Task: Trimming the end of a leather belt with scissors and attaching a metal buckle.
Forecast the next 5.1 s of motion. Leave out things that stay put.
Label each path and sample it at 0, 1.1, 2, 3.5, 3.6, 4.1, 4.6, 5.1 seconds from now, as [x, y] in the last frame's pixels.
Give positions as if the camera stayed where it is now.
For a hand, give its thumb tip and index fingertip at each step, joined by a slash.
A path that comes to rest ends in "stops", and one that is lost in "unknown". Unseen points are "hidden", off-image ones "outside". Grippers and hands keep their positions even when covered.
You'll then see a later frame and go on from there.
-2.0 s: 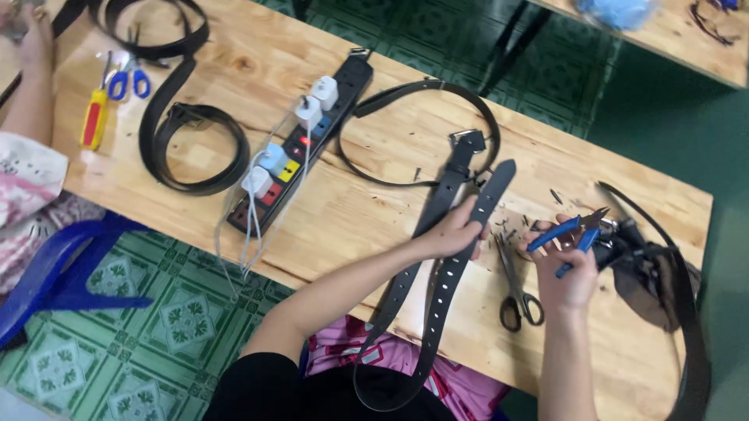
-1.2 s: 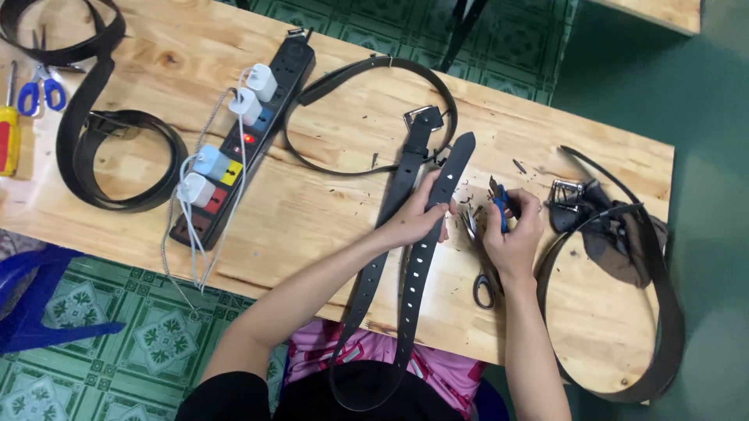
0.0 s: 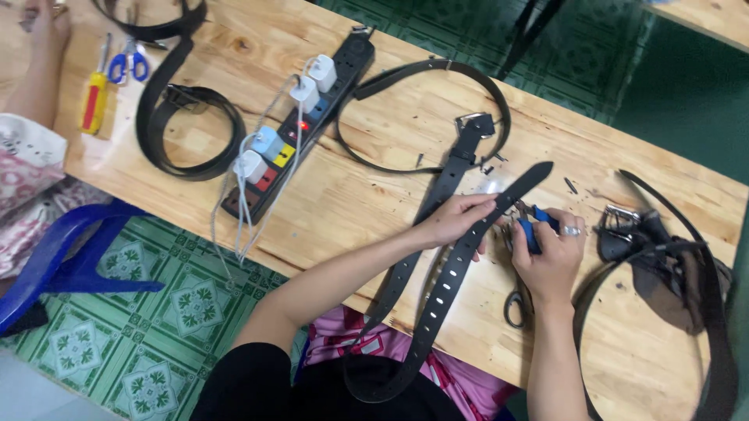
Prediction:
black leather belt with punched holes and buckle: [452, 275] [433, 281] [502, 270] [499, 275] [501, 273] [494, 281] [482, 283] [488, 284]
blue-handled cutting pliers: [530, 223] [520, 221] [538, 224] [548, 227] [542, 225] [531, 225] [524, 232] [534, 228]
right hand: [517, 220]/[534, 234] [509, 217]/[525, 233] [524, 222]/[538, 234] [537, 219]/[544, 244] [532, 217]/[547, 243] [517, 222]/[535, 236] [512, 228]/[529, 242] [521, 222]/[539, 242]

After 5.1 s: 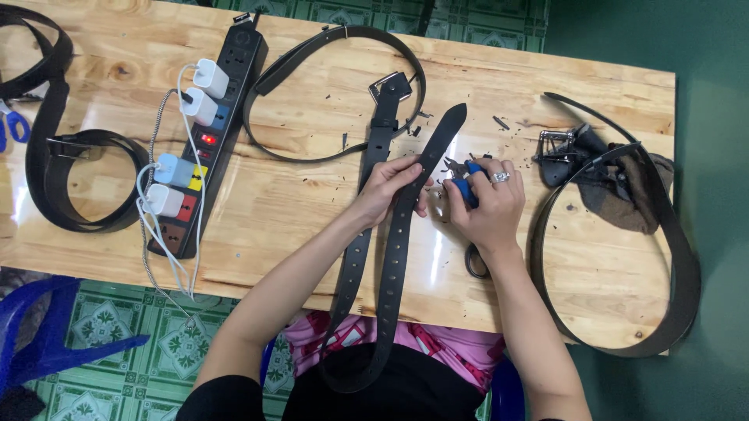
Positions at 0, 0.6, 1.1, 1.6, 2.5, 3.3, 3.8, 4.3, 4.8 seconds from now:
black leather belt with punched holes and buckle: [394, 260] [399, 254] [402, 255] [399, 257] [407, 257] [389, 285] stops
blue-handled cutting pliers: [461, 179] [440, 184] [437, 183] [436, 184] [464, 178] [297, 201] [281, 309] [445, 210] [452, 199]
left hand: [421, 169]/[433, 158] [430, 184]/[429, 152] [427, 185]/[424, 152] [429, 184]/[426, 151] [418, 148]/[415, 153] [374, 87]/[367, 91] [357, 84]/[356, 91] [361, 81]/[357, 76] [344, 65]/[349, 61]
right hand: [446, 177]/[471, 192] [427, 195]/[444, 197] [424, 201]/[444, 203] [426, 196]/[435, 204] [443, 198]/[436, 189] [299, 224]/[294, 210] [283, 333]/[273, 310] [438, 222]/[430, 211] [442, 213]/[436, 200]

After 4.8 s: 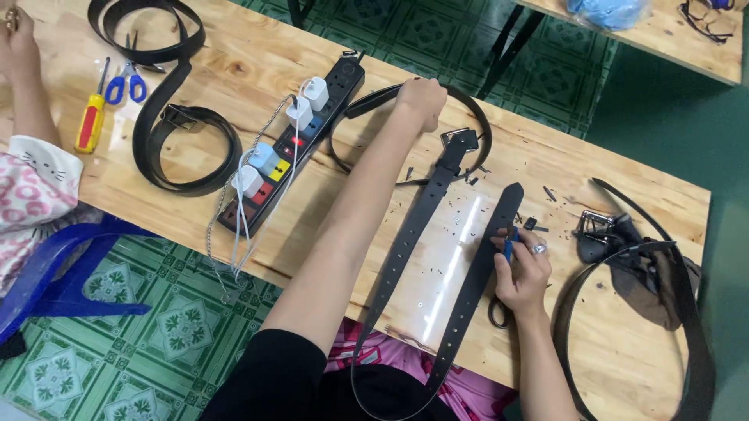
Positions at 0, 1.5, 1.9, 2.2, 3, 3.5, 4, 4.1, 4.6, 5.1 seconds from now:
black leather belt with punched holes and buckle: [470, 292] [478, 286] [466, 283] [466, 280] [449, 291] [447, 290] [445, 293] [443, 298] [431, 294] [468, 272]
blue-handled cutting pliers: [510, 242] [561, 233] [555, 234] [553, 232] [550, 231] [553, 235] [544, 237] [546, 238] [527, 226] [532, 231]
left hand: [429, 110]/[433, 107] [506, 251]/[507, 208] [502, 227]/[501, 208] [502, 223]/[502, 211] [494, 223]/[495, 212] [492, 224]/[496, 214] [497, 230]/[501, 202] [498, 231]/[501, 204] [483, 203]/[489, 180] [487, 200]/[488, 185]
right hand: [500, 252]/[494, 240] [551, 240]/[539, 244] [545, 240]/[534, 246] [542, 239]/[531, 245] [540, 237]/[529, 242] [549, 242]/[540, 228] [539, 243]/[532, 233] [540, 244]/[535, 227] [521, 236]/[517, 231] [520, 232]/[544, 219]

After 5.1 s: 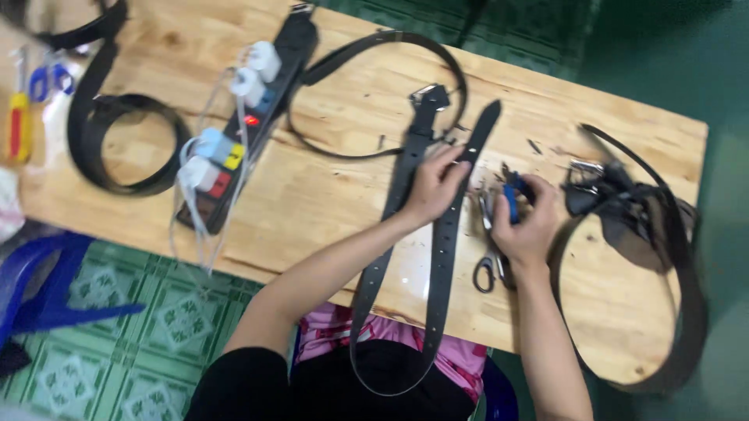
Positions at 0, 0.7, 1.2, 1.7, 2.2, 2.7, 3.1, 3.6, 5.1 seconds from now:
black leather belt with punched holes and buckle: [442, 251] [458, 255] [460, 254] [458, 256] [459, 254] [450, 257] [449, 255] [450, 262] [449, 266]
left hand: [464, 164]/[463, 146] [483, 173]/[487, 163] [484, 178]/[486, 166] [487, 186]/[485, 168] [482, 177]/[487, 167] [476, 177]/[478, 167] [475, 175]/[478, 166] [483, 183]/[485, 173] [480, 178]/[482, 166]
right hand: [500, 196]/[524, 179] [497, 196]/[517, 173] [499, 197]/[515, 175] [491, 201]/[508, 183] [506, 203]/[506, 187] [494, 197]/[506, 213] [500, 197]/[502, 206] [497, 195]/[509, 197] [489, 196]/[500, 209]

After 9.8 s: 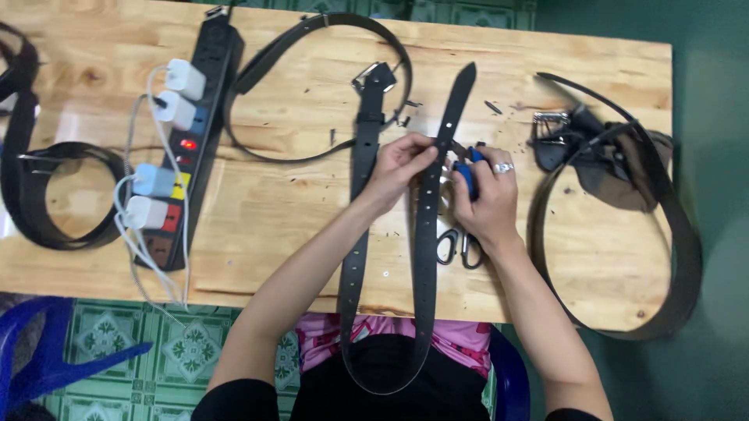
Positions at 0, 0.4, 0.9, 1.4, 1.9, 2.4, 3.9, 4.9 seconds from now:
left hand: [435, 151]/[436, 144] [438, 150]/[440, 143] [437, 148]/[438, 143] [439, 148]/[446, 141] [442, 156]/[448, 142] [450, 170]/[447, 145] [436, 155]/[438, 146] [447, 167]/[450, 141]
right hand: [455, 170]/[470, 174] [453, 170]/[471, 176] [454, 166]/[472, 179] [460, 167]/[481, 182] [452, 173]/[467, 184] [451, 177]/[461, 191] [453, 169]/[474, 183] [463, 167]/[476, 183]

